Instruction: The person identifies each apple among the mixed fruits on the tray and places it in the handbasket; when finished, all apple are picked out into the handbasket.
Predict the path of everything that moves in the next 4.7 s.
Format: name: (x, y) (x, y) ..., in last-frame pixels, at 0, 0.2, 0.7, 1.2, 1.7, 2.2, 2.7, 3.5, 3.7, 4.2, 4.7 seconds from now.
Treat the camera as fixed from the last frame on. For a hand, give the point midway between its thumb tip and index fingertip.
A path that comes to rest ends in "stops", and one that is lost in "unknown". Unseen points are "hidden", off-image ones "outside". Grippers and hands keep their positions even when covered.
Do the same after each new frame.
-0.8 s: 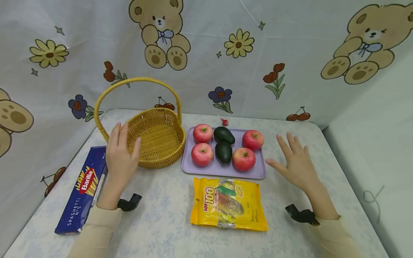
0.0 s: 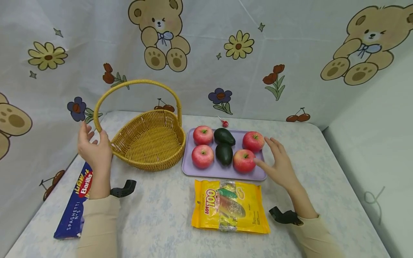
red apple: (244, 161) (244, 161) (244, 161) (244, 161) (244, 161) (248, 155) (222, 133) (152, 129) (149, 131) (149, 135) (146, 138)
left hand: (93, 124) (98, 124) (102, 125) (103, 127) stops
right hand: (263, 150) (262, 150) (256, 154) (251, 157) (249, 159) (253, 153) (225, 131) (156, 126) (153, 127) (152, 131) (151, 134)

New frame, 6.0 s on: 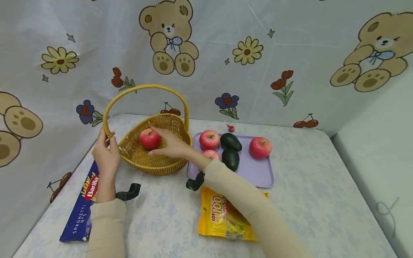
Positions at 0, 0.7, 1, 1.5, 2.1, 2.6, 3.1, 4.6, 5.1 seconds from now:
red apple: (261, 148) (261, 148) (261, 148) (261, 148) (261, 148) (260, 148) (261, 148) (230, 130) (179, 129)
right hand: (152, 139) (215, 128) (252, 123) (273, 130) (273, 140) (268, 144) (267, 145) (236, 128) (183, 127)

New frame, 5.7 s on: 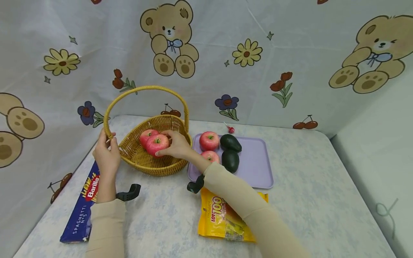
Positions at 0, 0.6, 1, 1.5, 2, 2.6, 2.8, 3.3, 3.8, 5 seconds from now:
red apple: (157, 145) (157, 152) (156, 154) (152, 156) stops
right hand: (161, 143) (160, 150) (159, 152) (159, 152) (158, 153) (161, 149) (172, 143) (206, 144) (213, 150) (212, 160)

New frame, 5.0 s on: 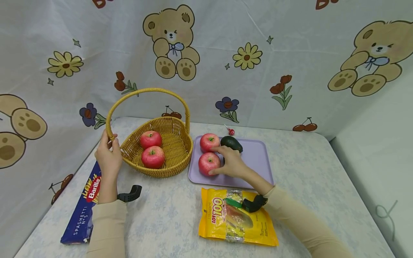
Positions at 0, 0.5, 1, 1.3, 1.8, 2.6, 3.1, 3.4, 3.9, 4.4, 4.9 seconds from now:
red apple: (209, 164) (209, 164) (209, 164) (209, 164) (209, 161) (176, 130) (167, 130) (167, 131) (168, 135) stops
right hand: (213, 161) (211, 163) (212, 163) (212, 163) (211, 159) (178, 129) (169, 128) (170, 130) (170, 132) (170, 135) (172, 136)

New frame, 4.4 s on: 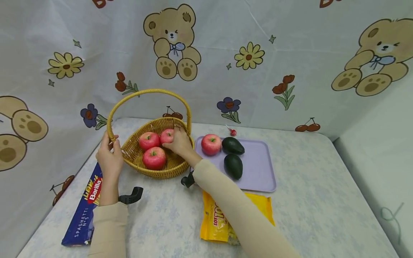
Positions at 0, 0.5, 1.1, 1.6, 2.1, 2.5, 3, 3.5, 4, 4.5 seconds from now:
right hand: (171, 136) (173, 137) (173, 135) (173, 135) (174, 136) (200, 127) (216, 127) (216, 137) (214, 142) (214, 142)

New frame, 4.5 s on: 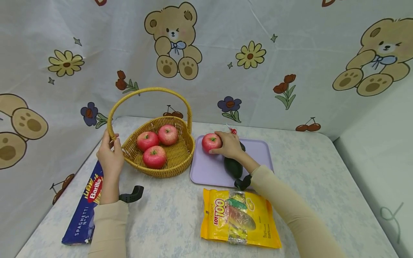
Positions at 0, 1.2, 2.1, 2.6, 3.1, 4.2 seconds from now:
red apple: (212, 144) (212, 142) (206, 133) (183, 139) (175, 145) (174, 149)
right hand: (215, 142) (216, 140) (208, 130) (185, 137) (177, 144) (177, 147)

